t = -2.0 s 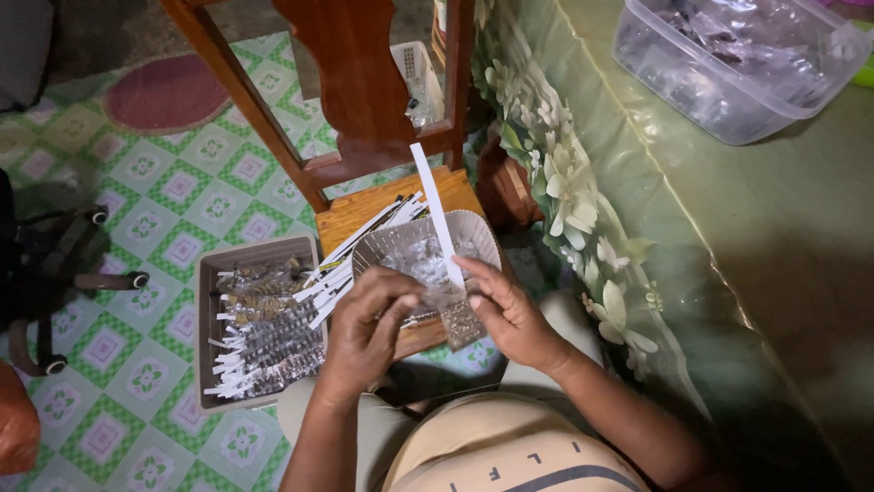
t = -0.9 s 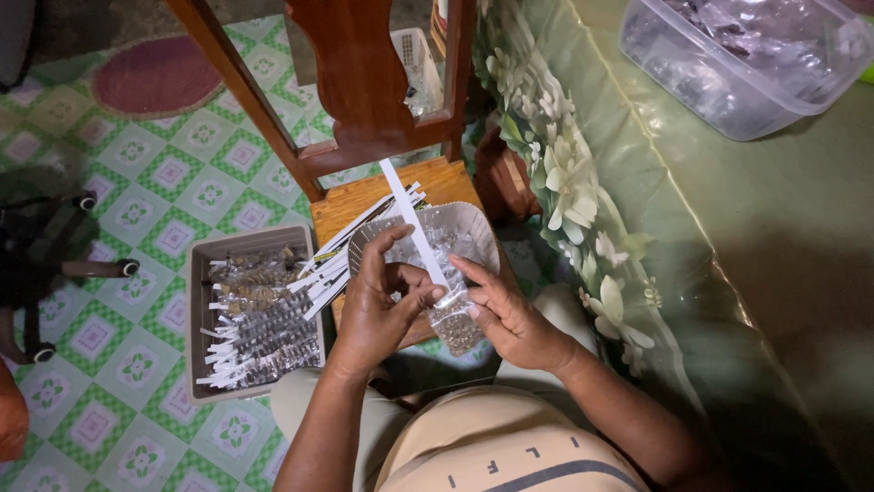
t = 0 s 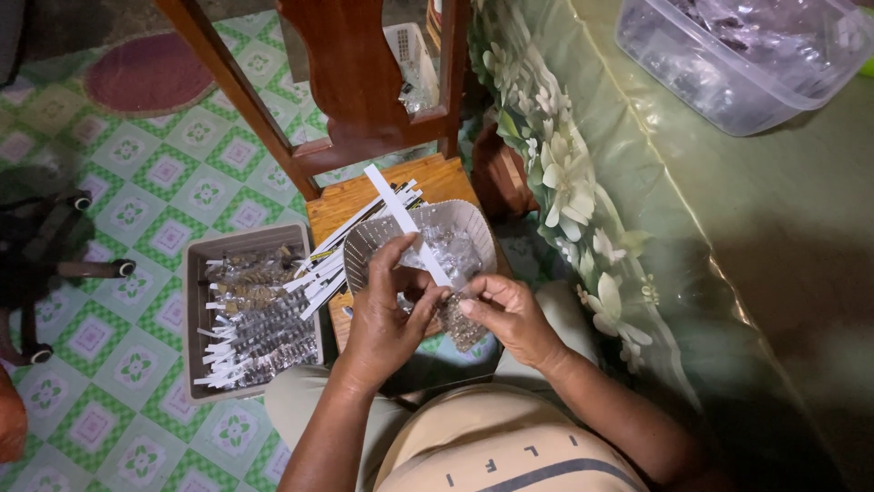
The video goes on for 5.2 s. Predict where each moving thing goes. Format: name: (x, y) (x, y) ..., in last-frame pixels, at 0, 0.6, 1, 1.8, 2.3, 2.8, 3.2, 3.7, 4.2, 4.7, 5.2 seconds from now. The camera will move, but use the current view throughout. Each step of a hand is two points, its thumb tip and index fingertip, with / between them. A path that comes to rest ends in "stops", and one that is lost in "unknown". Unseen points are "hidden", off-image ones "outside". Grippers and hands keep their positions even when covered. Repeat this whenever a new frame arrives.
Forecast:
white paper strip with spice packets attached: (417, 243) (429, 238) (429, 236) (452, 225) (458, 225) (456, 226) (433, 240) (427, 274) (424, 294) (423, 303) (423, 307)
small blue and silver stapler: hidden (356, 313) (356, 313) (356, 313) (346, 313) (314, 317) (389, 306) (449, 316) (459, 318) stops
small clear spice packet: (460, 317) (467, 315) (469, 316) (472, 305) (473, 298) (473, 296) (460, 306) hidden hidden hidden hidden
left hand: (443, 291)/(409, 235) (454, 292)/(414, 223) (456, 291)/(420, 229) (309, 245)/(279, 230) (358, 321)/(339, 322) (325, 324)/(315, 326) (387, 324)/(383, 296) (447, 328)/(435, 299) (454, 332)/(447, 297) (460, 329)/(446, 309) (459, 332)/(443, 314)
right hand: (460, 305)/(461, 297) (467, 307)/(466, 298) (468, 304)/(470, 295) (482, 292)/(481, 284) (483, 287)/(485, 280) (488, 288)/(486, 283) (476, 299)/(477, 299) (486, 318)/(481, 316) (491, 324)/(482, 321) (488, 328)/(480, 325) (472, 347)/(486, 274)

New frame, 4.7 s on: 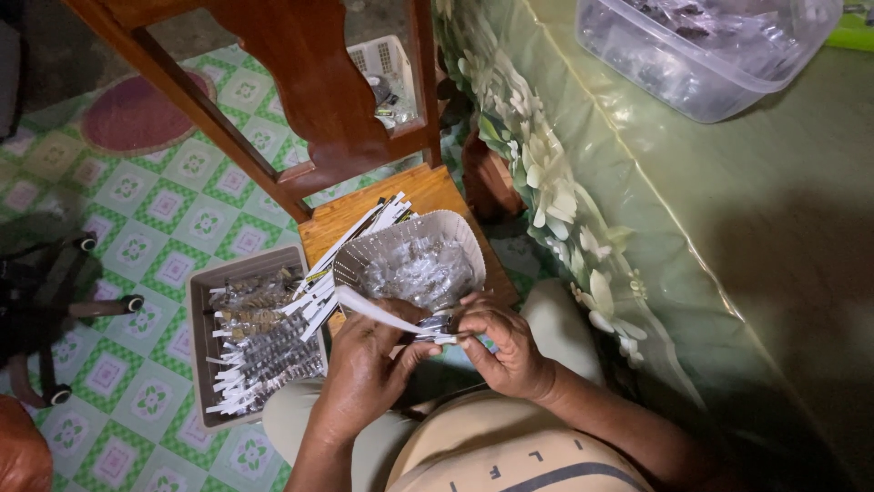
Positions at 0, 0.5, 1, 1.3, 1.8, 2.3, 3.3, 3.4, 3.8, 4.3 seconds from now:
white paper strip with spice packets attached: (400, 321) (400, 326) (398, 325) (400, 303) (476, 258) (513, 233) (522, 233) (526, 232) (523, 226) (488, 218)
small blue and silver stapler: (430, 332) (431, 335) (437, 337) (427, 332) (333, 296) (336, 332) hidden hidden hidden hidden
small clear spice packet: hidden hidden hidden hidden hidden hidden hidden hidden (433, 256) (452, 278)
left hand: (437, 344)/(422, 325) (435, 348)/(419, 331) (440, 350)/(425, 338) (435, 340)/(420, 323) (347, 302)/(328, 293) (354, 342)/(357, 349) (428, 273)/(421, 257) (426, 270)/(421, 263) (427, 248)/(428, 244) (444, 285)/(440, 284)
right hand: (465, 341)/(459, 337) (452, 361)/(461, 286) (457, 350)/(453, 326) (456, 348)/(452, 308) (488, 326)/(492, 307) (513, 300)/(520, 282) (526, 297)/(531, 282) (528, 297)/(533, 283) (525, 293)/(530, 276) (507, 282)/(497, 269)

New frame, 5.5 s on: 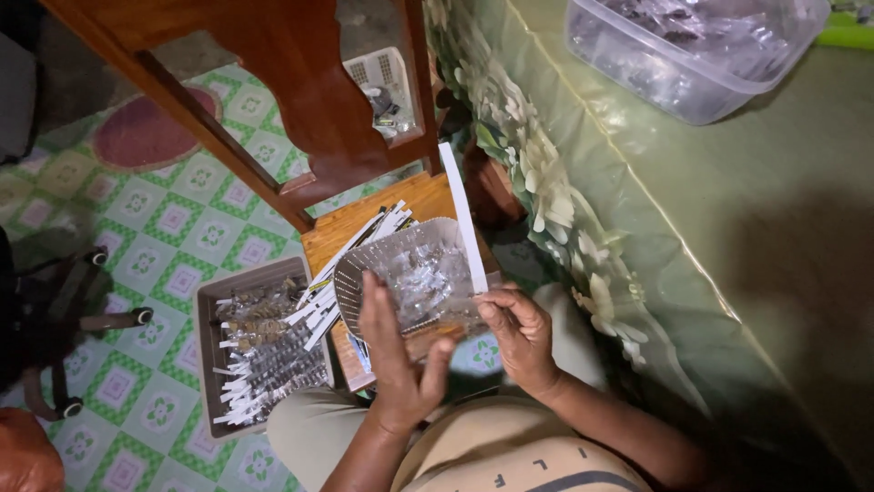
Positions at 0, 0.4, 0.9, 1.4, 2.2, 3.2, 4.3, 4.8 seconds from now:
white paper strip with spice packets attached: (468, 232) (459, 236) (458, 237) (430, 254) (416, 253) (411, 261) (424, 274) (422, 275)
small clear spice packet: (459, 312) (462, 314) (464, 320) (450, 332) (450, 321) (451, 322) (457, 335) (456, 335)
left hand: (445, 337)/(378, 292) (471, 355)/(442, 289) (466, 354)/(448, 298) (443, 327)/(440, 328) (434, 305)/(425, 299) (436, 302)/(430, 305) (446, 312)/(436, 324) (444, 318)/(437, 321)
right hand: (485, 307)/(478, 301) (480, 311)/(473, 307) (479, 315)/(471, 310) (465, 329)/(457, 323) (464, 326)/(458, 287) (461, 328)/(453, 286) (454, 326)/(455, 319) (453, 331)/(454, 325)

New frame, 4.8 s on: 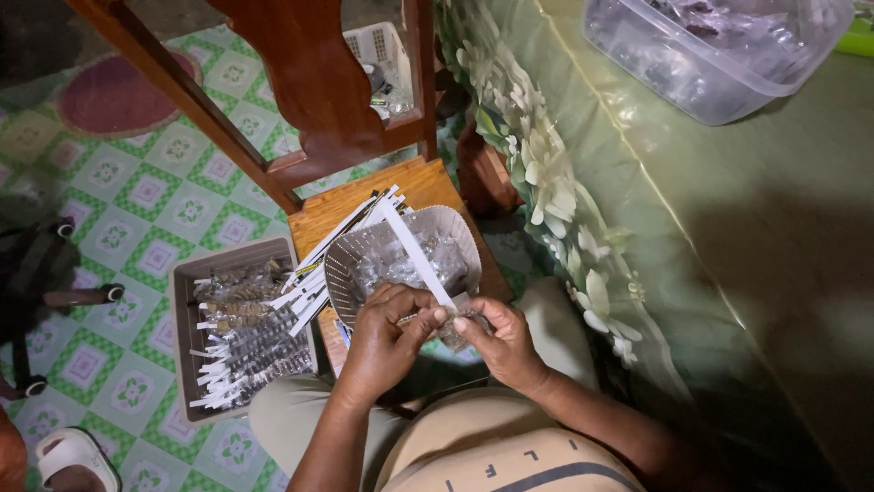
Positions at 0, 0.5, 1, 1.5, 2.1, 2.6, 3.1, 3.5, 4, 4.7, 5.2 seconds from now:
white paper strip with spice packets attached: (422, 265) (435, 260) (441, 257) (426, 269) (404, 315) (398, 330) (392, 335) (394, 333) (398, 342) (400, 313) (442, 269)
small blue and silver stapler: (341, 332) (326, 327) (315, 323) (307, 320) (415, 347) (424, 349) (430, 339) (432, 340) (437, 348) (426, 344) (318, 305)
left hand: (445, 311)/(438, 313) (319, 318)/(314, 320) (352, 337)/(337, 335) (314, 335)/(298, 301) (418, 351)/(399, 326) (423, 354)/(414, 318) (434, 351)/(412, 338) (436, 349)/(412, 344) (438, 355)/(419, 347) (430, 356)/(412, 318) (343, 307)/(323, 308)
right hand: (451, 323)/(452, 317) (455, 312)/(456, 304) (462, 308)/(465, 302) (462, 316)/(458, 309) (465, 339)/(462, 336) (460, 346)/(459, 338) (455, 348)/(451, 337) (456, 349)/(454, 336) (443, 361)/(445, 330) (450, 348)/(443, 309) (457, 328)/(460, 305)

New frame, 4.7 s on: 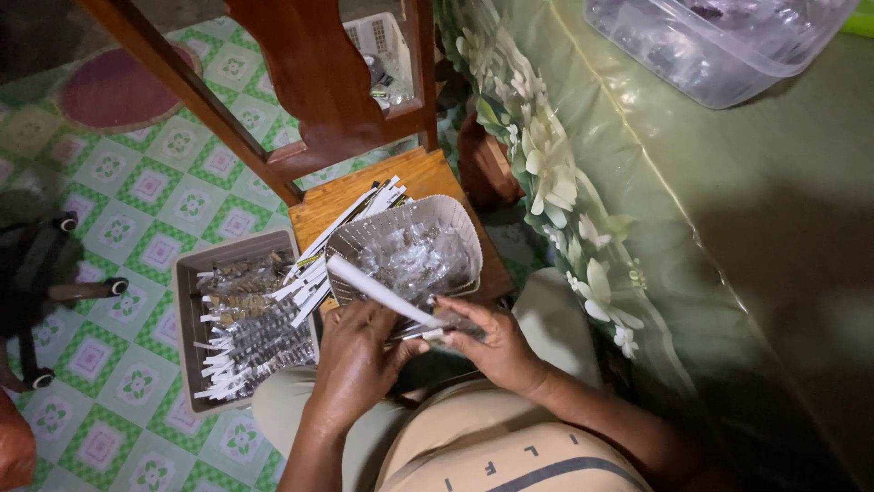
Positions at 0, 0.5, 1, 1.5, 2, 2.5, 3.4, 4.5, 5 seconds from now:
white paper strip with spice packets attached: (395, 302) (437, 258) (477, 242) (504, 227) (516, 218) (525, 223) (523, 223) (498, 228) (484, 236)
small blue and silver stapler: (421, 332) (316, 296) (341, 330) (344, 329) stops
small clear spice packet: hidden hidden hidden hidden hidden hidden (432, 264) (448, 286) (433, 300)
left hand: (425, 345)/(407, 307) (340, 298)/(321, 299) (357, 329)/(348, 338) (347, 324)/(337, 332) (345, 272)/(337, 269) (444, 269)/(437, 265) (426, 263)/(426, 258) (428, 282)/(429, 289) (424, 299)/(418, 297)
right hand: (446, 337)/(439, 298) (453, 317)/(456, 295) (482, 288)/(482, 277) (506, 268)/(507, 263) (514, 257)/(517, 253) (524, 262)/(527, 259) (522, 263)/(525, 257) (503, 272)/(503, 266) (491, 278)/(490, 270)

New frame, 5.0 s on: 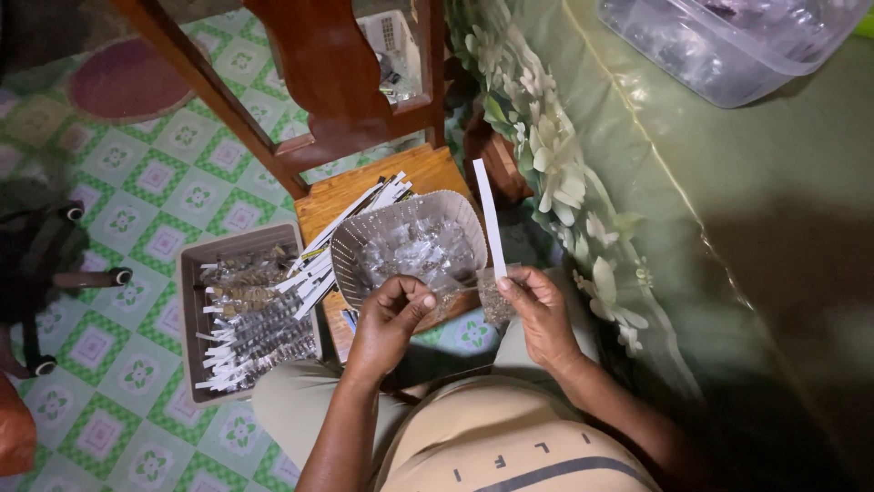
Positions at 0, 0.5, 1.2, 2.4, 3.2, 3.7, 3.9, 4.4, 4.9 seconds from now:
white paper strip with spice packets attached: (494, 236) (483, 239) (435, 262) (435, 262) (435, 264) (442, 264) (443, 263) (459, 253) (465, 253)
small clear spice packet: (442, 299) (430, 307) (462, 316) (462, 318) (463, 315) (464, 313) (463, 308) (468, 301) (473, 301)
left hand: (434, 297)/(427, 295) (421, 299)/(422, 297) (449, 294)/(448, 290) (451, 293)/(448, 298) (452, 296)/(445, 303) (455, 293)/(446, 302) (456, 296)/(450, 298) (309, 293)/(306, 299) (356, 325)/(344, 330)
right hand: (500, 278)/(500, 271) (491, 285)/(490, 279) (464, 310)/(467, 273) (468, 303)/(464, 284) (463, 307)/(464, 294) (461, 304)/(467, 296) (467, 303)/(471, 298) (474, 295)/(477, 292) (478, 294)/(481, 291)

